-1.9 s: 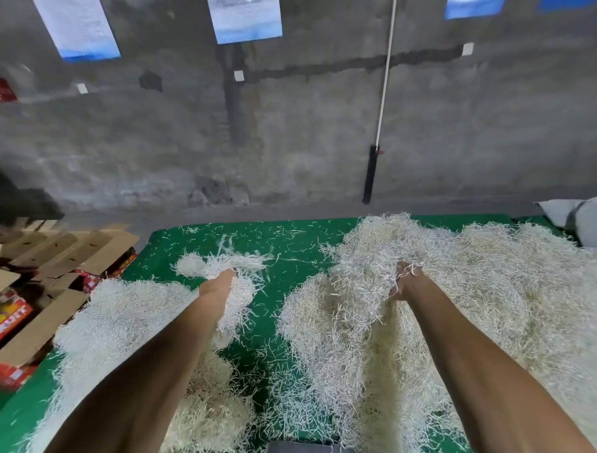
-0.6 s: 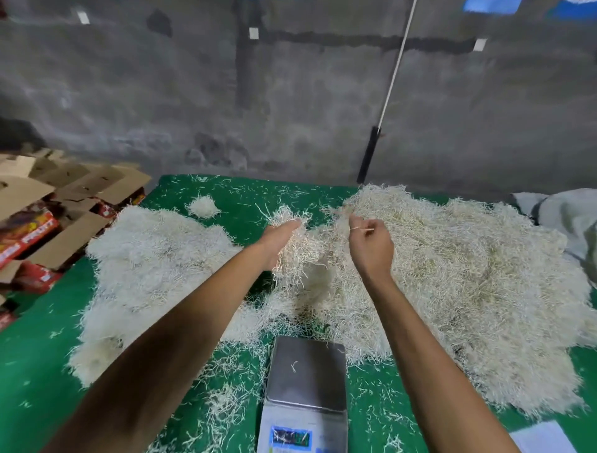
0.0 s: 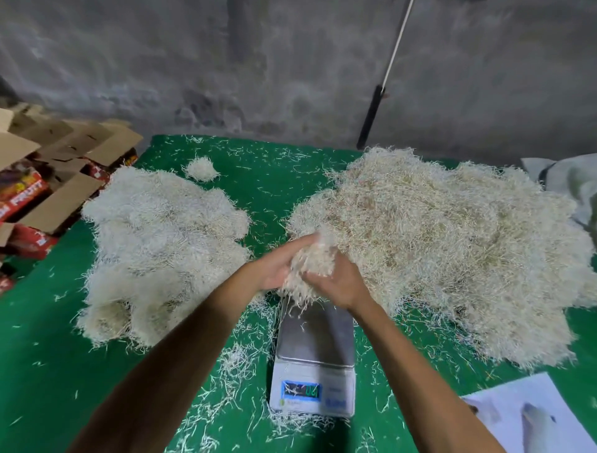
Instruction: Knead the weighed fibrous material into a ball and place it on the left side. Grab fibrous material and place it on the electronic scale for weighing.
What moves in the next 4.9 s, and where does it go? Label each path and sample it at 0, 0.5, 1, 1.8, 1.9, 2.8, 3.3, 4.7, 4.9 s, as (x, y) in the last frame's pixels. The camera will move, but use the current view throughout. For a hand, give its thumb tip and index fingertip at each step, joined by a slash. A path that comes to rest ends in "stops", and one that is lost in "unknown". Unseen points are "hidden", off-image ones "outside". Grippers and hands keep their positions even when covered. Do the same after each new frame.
clump of pale shredded fibers: (310, 268) (306, 322) (306, 327) (309, 324) (309, 324) (300, 316) (293, 277) (295, 277) (305, 270)
left hand: (322, 237)/(320, 242) (315, 309)/(312, 314) (304, 289)/(298, 292) (263, 319)/(267, 322) (262, 322)/(267, 328) (306, 280)/(283, 290) (298, 258)/(296, 266) (293, 263)/(290, 264) (306, 256)/(302, 261)
right hand: (302, 272)/(318, 260) (309, 308)/(317, 282) (307, 319)/(319, 300) (348, 338)/(347, 335) (347, 339)/(346, 333) (298, 295)/(314, 285) (338, 233)/(335, 231) (377, 207)/(391, 206) (331, 232)/(328, 247)

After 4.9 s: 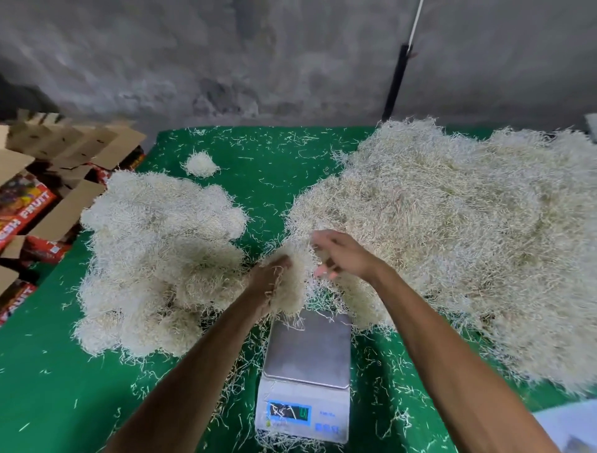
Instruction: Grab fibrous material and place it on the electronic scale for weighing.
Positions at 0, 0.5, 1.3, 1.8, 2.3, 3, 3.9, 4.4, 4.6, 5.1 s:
clump of pale shredded fibers: (291, 278) (301, 273) (281, 264) (284, 281) (288, 300) (280, 336) (298, 237) (276, 257) (291, 271) (293, 332)
left hand: (289, 263)/(288, 267) (301, 264)/(302, 265) (280, 248)/(280, 252) unknown
right hand: (313, 236)/(313, 253) (338, 219)/(342, 229) (289, 235)/(298, 261) (369, 201)/(377, 198) (284, 260)/(276, 257) (282, 306)/(298, 295) (339, 219)/(338, 219) (364, 173)/(372, 173) (299, 226)/(304, 233) (301, 293)/(304, 293)

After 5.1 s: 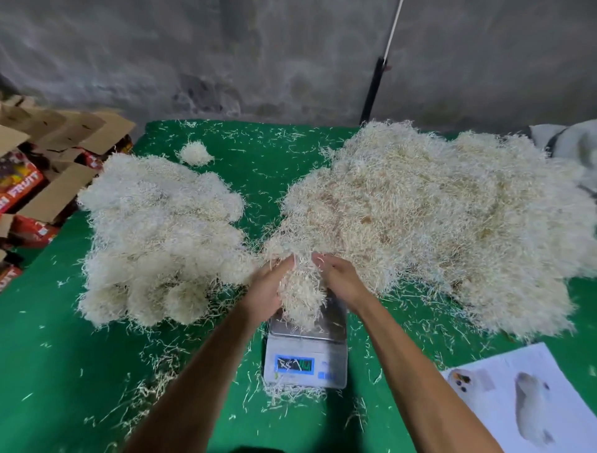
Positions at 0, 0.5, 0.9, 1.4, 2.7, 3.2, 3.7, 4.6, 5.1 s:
clump of pale shredded fibers: (301, 290) (309, 296) (324, 302) (308, 297) (304, 302) (294, 301) (285, 305) (293, 292) (305, 299)
left hand: (289, 284)/(275, 249) (297, 297)/(292, 269) (290, 289)/(283, 280) (284, 297)/(283, 289) (268, 304)/(260, 302) (277, 315)/(278, 308) (286, 287)/(279, 286) (262, 272)/(263, 256) (222, 237)/(225, 222)
right hand: (312, 252)/(311, 257) (316, 285)/(326, 281) (345, 288)/(340, 286) (343, 282)/(340, 286) (338, 282)/(351, 282) (296, 288)/(316, 284) (286, 307)/(286, 291) (290, 297)/(296, 289) (302, 290)/(302, 280)

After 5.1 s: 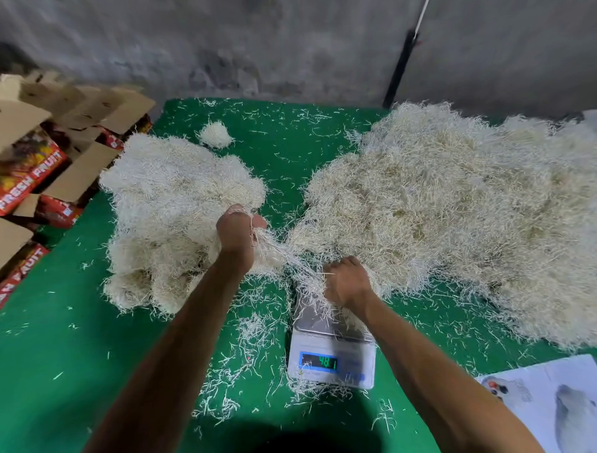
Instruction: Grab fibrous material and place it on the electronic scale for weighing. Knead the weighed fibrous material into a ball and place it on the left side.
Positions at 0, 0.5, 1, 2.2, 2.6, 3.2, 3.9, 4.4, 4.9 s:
clump of pale shredded fibers: (331, 294) (331, 295) (331, 294) (334, 291) (334, 291) (325, 290) (259, 233) (244, 216) (231, 202)
left hand: (248, 228)/(252, 211) (237, 181)/(232, 178) (223, 95)/(222, 82) (291, 242)/(296, 242) (289, 263)/(292, 259) (318, 268)/(326, 273) (261, 231)/(267, 232) unknown
right hand: (329, 284)/(328, 274) (332, 288)/(328, 272) (329, 288)/(332, 280) (364, 212)/(381, 195) (363, 264)/(371, 261) (327, 276)/(340, 266) (249, 218)/(247, 209) unknown

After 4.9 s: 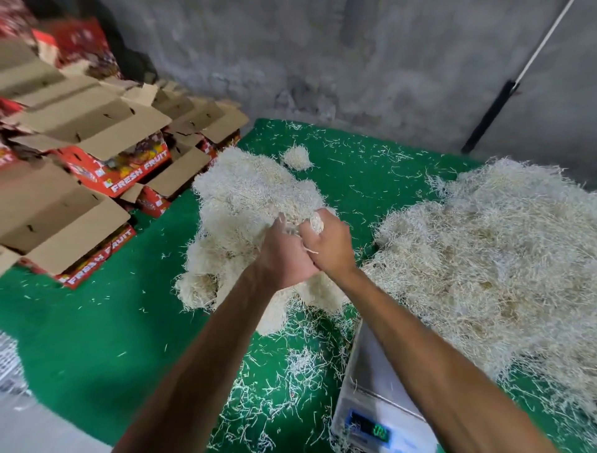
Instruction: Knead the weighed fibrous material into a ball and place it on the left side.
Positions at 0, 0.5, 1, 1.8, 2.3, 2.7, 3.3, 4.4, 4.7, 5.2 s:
clump of pale shredded fibers: (306, 229) (283, 180) (344, 181) stops
clump of pale shredded fibers: hidden hidden hidden (439, 291) (449, 227) (481, 163) (482, 134) (548, 154) (479, 227) (432, 305)
left hand: (285, 214)/(320, 231) (276, 212)/(298, 222) (366, 255)/(368, 265) (447, 274)/(440, 277) (461, 187)/(451, 190) (525, 107)/(458, 114) (508, 96)/(483, 100) (553, 185)/(515, 160) (483, 189)/(483, 218) (427, 279)/(429, 293)
right hand: (305, 224)/(308, 230) (312, 157)/(309, 159) (391, 305)/(389, 296) (436, 299)/(452, 258) (442, 278)/(456, 276) (440, 225)/(473, 207) (508, 179)/(492, 212) (561, 152)/(555, 161) (491, 208)/(501, 225) (429, 308)/(441, 287)

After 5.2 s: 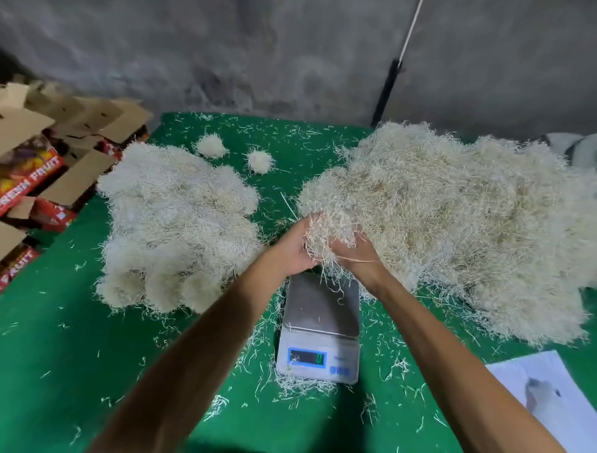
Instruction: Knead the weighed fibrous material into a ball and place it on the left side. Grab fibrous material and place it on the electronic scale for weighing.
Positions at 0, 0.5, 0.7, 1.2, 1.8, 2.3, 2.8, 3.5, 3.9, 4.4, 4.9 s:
clump of pale shredded fibers: (328, 238) (315, 289) (319, 291) (319, 291) (319, 291) (304, 292) (301, 252) (293, 231) (291, 245) (247, 226) (252, 229)
left hand: (321, 218)/(328, 231) (304, 273)/(285, 271) (288, 283)/(273, 286) (302, 284)/(295, 284) (270, 293)/(273, 297) (304, 265)/(302, 277) (310, 231)/(283, 229) (279, 210)/(261, 222) (294, 224)/(269, 216) (244, 205)/(216, 213) (238, 206)/(240, 219)
right hand: (324, 239)/(337, 224) (327, 273)/(341, 291) (359, 278)/(363, 297) (367, 282)/(362, 306) (366, 278)/(364, 290) (298, 271)/(309, 261) (306, 212)/(314, 231) (306, 199)/(307, 202) (310, 211)/(308, 214) (372, 191)/(371, 196) (405, 199)/(403, 206)

